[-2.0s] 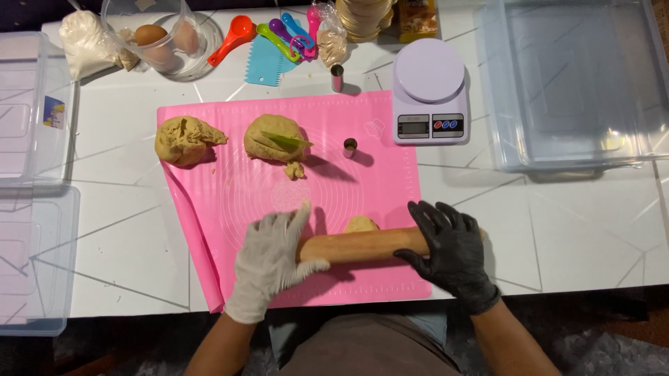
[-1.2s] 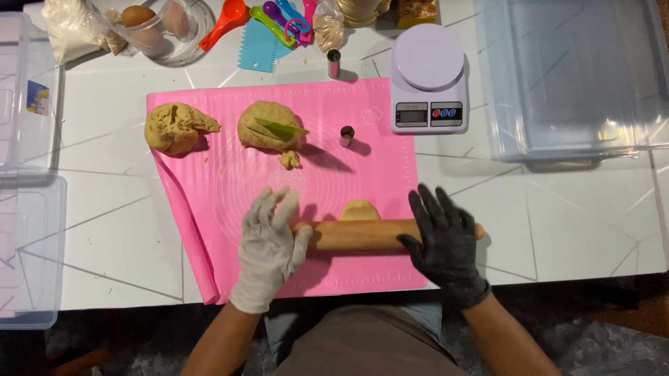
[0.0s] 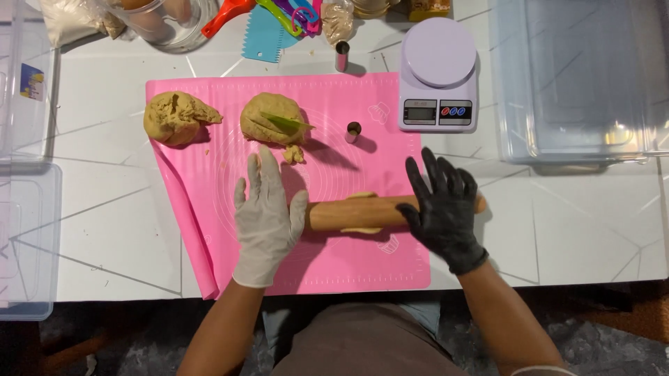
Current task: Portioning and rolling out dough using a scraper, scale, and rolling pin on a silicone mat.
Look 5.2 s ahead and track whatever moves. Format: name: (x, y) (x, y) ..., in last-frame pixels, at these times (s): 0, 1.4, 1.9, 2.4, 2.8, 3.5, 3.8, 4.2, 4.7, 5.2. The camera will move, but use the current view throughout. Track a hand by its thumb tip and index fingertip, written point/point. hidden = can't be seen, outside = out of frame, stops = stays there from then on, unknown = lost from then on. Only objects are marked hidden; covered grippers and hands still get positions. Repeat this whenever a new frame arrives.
wooden rolling pin: (362, 213) (366, 265) (365, 231) (352, 187) (352, 194) (359, 215) (346, 172) (348, 182) (360, 252) (349, 188)
left hand: (305, 191)/(271, 154) (325, 291)/(331, 253) (311, 221)/(303, 183) (254, 131)/(210, 113) (267, 147)/(228, 125) (287, 199)/(244, 171) (246, 113)/(192, 98) (243, 130)/(186, 114) (299, 277)/(268, 232) (268, 143)/(209, 119)
right hand: (398, 203)/(408, 158) (380, 216)/(382, 187) (402, 225)/(415, 184) (400, 135)/(415, 89) (391, 167)/(411, 114) (389, 210)/(409, 158) (385, 111)/(409, 64) (383, 144)/(405, 98) (412, 289)/(414, 249) (382, 151)/(399, 107)

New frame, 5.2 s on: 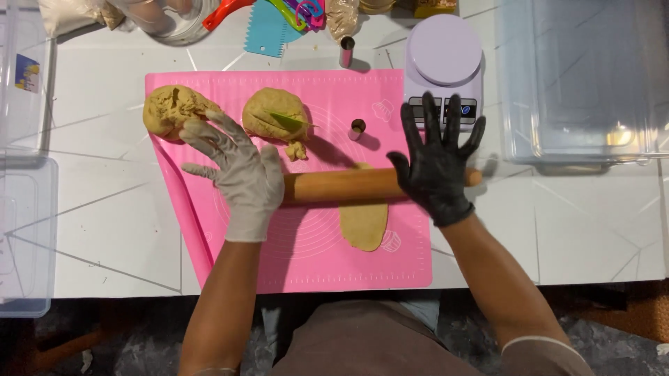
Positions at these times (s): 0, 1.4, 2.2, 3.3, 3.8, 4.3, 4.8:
wooden rolling pin: (353, 186) (357, 201) stops
small piece of yellow dough: (364, 210) (366, 208) (368, 219) (368, 198) (368, 196) (366, 199) (364, 222)
left hand: (271, 139)/(211, 114) (281, 178)/(230, 143) (272, 165)/(217, 135) (285, 173)/(244, 141) (285, 172)/(252, 141) stops
right hand: (387, 149)/(405, 105) (383, 184)/(400, 137) (387, 175)/(407, 132) (384, 194)/(380, 163) (369, 213)/(386, 188) (364, 220)/(372, 217) (385, 219)/(386, 196)

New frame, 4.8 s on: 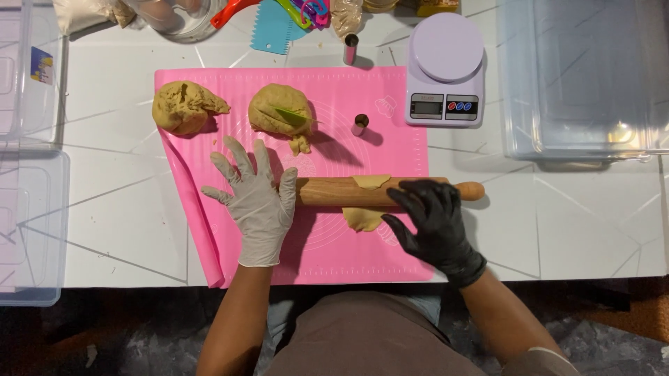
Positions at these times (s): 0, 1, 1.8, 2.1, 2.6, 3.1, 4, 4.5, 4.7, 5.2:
wooden rolling pin: (355, 192) (370, 187) (327, 200) (254, 178) (237, 167) stops
small piece of yellow dough: (365, 213) (373, 210) (375, 201) (375, 201) (368, 198) (371, 206) (379, 216) (373, 211) (374, 214) (368, 221)
left hand: (291, 168)/(258, 138) (383, 271)/(369, 217) (349, 247)/(358, 212) (291, 208)/(268, 189) (261, 177)/(216, 153) (260, 192)/(198, 151) (370, 191)/(368, 170) (365, 194)/(365, 174) (358, 193)/(359, 182) (364, 221)/(364, 195)
right hand: (386, 213)/(387, 190) (408, 205)/(402, 167) (406, 237)/(391, 195) (309, 266)/(305, 228) (380, 163)/(388, 143) (371, 184)/(372, 179) (370, 190)/(373, 181) (378, 204)/(373, 187) (377, 194)/(373, 182) (375, 219)/(368, 208)

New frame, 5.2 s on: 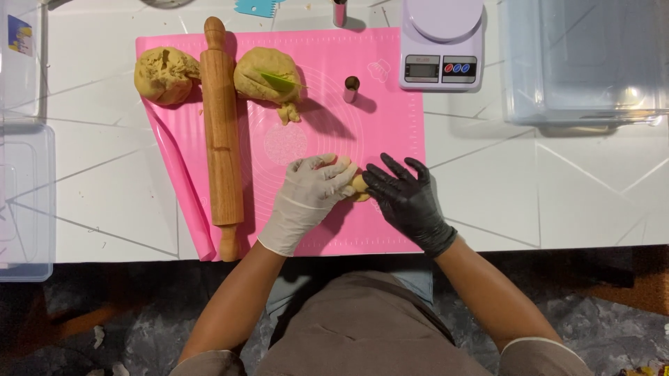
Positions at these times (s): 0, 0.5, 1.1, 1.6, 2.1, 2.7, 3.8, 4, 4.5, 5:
small piece of yellow dough: (358, 185) (360, 191) (362, 198) (376, 171) (375, 171) (371, 175) (364, 188) (368, 185) (376, 192) (376, 188)
left hand: (357, 190)/(356, 164) (359, 203)/(355, 175) (345, 210)/(344, 196) (368, 186)/(367, 158) (355, 176)/(360, 156) (359, 190)/(362, 170) (350, 195)/(349, 175) (356, 202)/(356, 172) (362, 187)/(368, 183) (364, 203)/(363, 178)
right hand: (369, 190)/(361, 178) (368, 196)/(369, 184) (365, 206)/(365, 194) (379, 192)/(382, 163) (383, 182)/(384, 167) (374, 193)/(377, 189) (361, 200)/(362, 188) (365, 197)/(370, 171) (373, 204)/(377, 186) (376, 204)/(383, 166)

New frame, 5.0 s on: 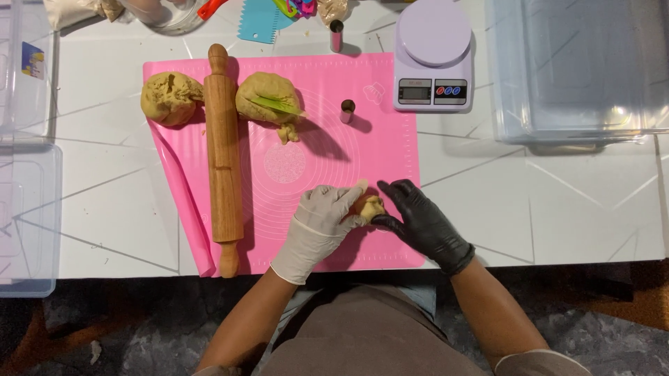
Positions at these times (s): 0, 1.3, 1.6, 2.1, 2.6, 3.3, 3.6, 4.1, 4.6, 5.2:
left hand: (360, 221)/(359, 196) (367, 219)/(368, 196) (359, 223)/(366, 211) (368, 215)/(367, 198) (356, 209)/(362, 198) (358, 208)/(360, 197) (359, 209)/(356, 211) (365, 219)/(359, 203) (373, 232)/(369, 222) (364, 213)/(365, 186)
right hand: (372, 221)/(378, 185) (381, 212)/(380, 194) (370, 226)/(372, 216) (374, 215)/(371, 194) (374, 214)/(373, 211) (369, 219)/(370, 204) (375, 220)/(373, 217) (370, 220)/(367, 203) (377, 219)/(374, 208) (376, 222)/(377, 200)

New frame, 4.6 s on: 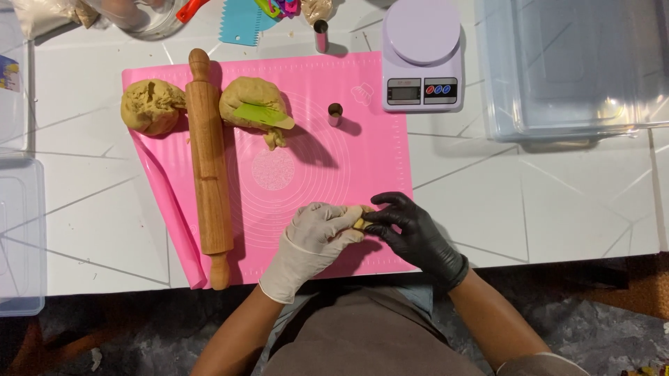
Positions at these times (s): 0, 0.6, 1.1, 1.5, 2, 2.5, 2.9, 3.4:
small piece of yellow dough: (360, 218) (363, 210) (356, 221) (354, 223) (354, 220) (361, 205) stops
left hand: (365, 239)/(361, 229) (356, 218)/(355, 190) (351, 206)/(358, 224) (355, 243)/(350, 219) (357, 228)/(338, 196) (359, 216)/(356, 206) (342, 214)/(340, 212) (350, 213)/(345, 218)
right hand: (370, 223)/(365, 213) (368, 227)/(369, 205) (364, 238)/(359, 221) (353, 239)/(355, 214) (361, 238)/(360, 197) (375, 211)/(365, 206) (363, 215)/(371, 201) (367, 218)/(361, 204)

